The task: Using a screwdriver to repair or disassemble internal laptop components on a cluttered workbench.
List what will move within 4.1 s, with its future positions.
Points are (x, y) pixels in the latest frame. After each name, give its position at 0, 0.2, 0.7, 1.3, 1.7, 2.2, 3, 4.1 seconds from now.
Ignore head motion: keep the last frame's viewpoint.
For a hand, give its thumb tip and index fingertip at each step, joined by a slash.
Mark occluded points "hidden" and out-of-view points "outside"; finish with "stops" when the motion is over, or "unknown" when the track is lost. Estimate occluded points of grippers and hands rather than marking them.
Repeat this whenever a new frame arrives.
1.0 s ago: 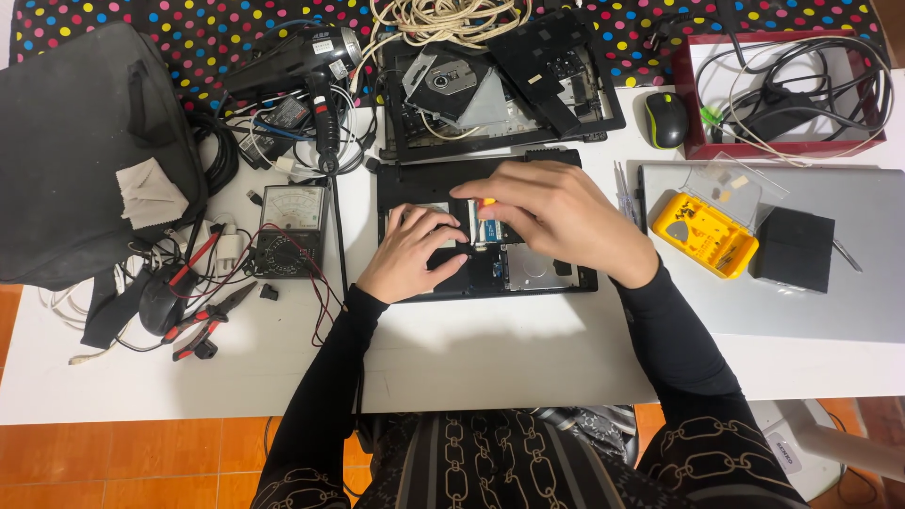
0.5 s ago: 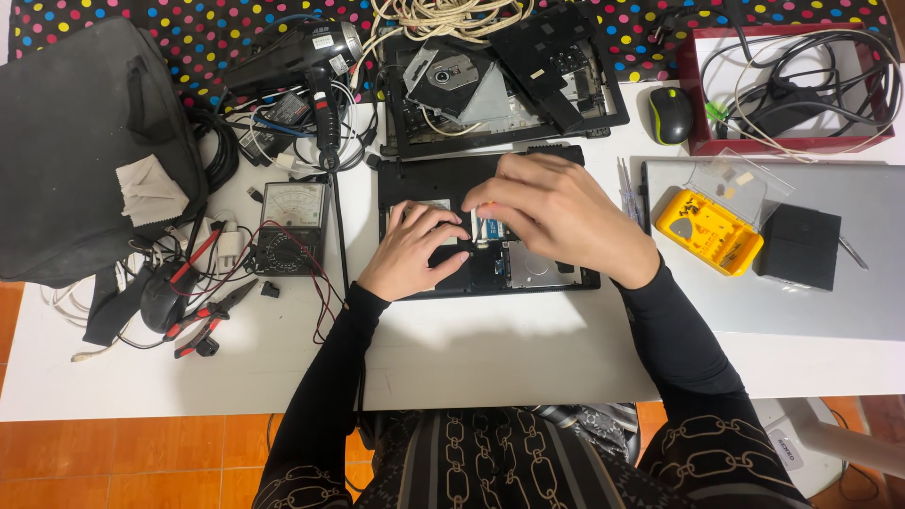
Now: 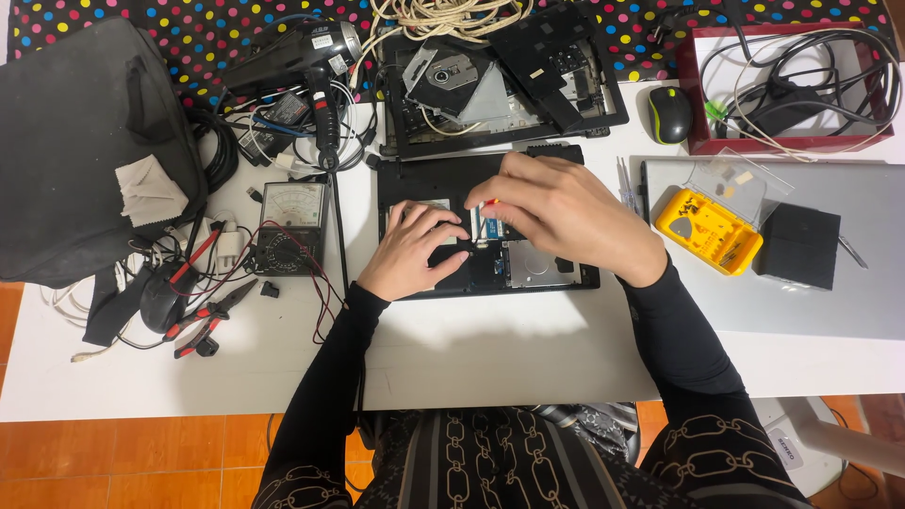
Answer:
right hand: (488, 216)/(474, 199) (491, 218)/(469, 189) (489, 211)/(474, 188) (477, 216)/(472, 195) (477, 216)/(466, 193) (473, 208)/(459, 180) (471, 204)/(464, 179) (468, 202)/(475, 180)

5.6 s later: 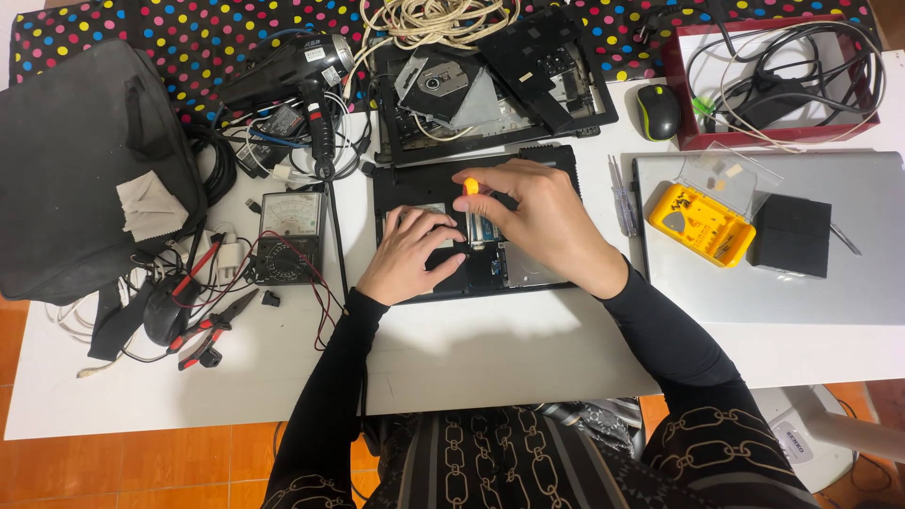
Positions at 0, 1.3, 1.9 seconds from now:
yellow and red screwdriver: (471, 202) hidden (682, 155)

